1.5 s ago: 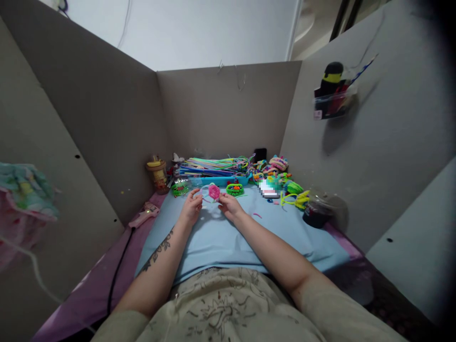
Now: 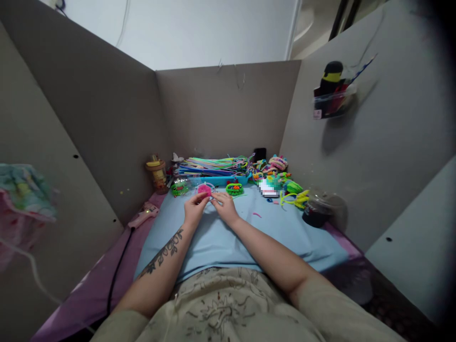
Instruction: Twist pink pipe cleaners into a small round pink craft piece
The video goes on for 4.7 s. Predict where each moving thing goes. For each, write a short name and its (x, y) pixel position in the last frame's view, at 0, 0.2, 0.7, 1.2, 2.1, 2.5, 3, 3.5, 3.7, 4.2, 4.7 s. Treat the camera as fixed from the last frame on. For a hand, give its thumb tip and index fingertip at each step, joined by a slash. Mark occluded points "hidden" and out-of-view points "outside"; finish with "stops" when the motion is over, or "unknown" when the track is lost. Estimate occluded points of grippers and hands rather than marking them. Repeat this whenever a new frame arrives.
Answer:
left hand: (209, 198)/(207, 194) (210, 199)/(209, 196) (212, 201)/(214, 197) (210, 199)/(211, 196) (212, 202)/(213, 198) (212, 201)/(214, 198) (211, 202)/(213, 200) (212, 202)/(214, 201) (211, 201)/(213, 201) (212, 202)/(210, 199) (208, 198)/(200, 198)
right hand: (211, 200)/(208, 195) (212, 198)/(211, 197) (214, 198)/(215, 203) (216, 200)/(213, 200) (214, 198)/(217, 203) (215, 197)/(217, 202) (219, 196)/(218, 197) (219, 196)/(219, 196) (219, 196)/(219, 198) (219, 195)/(219, 198) (216, 199)/(216, 200)

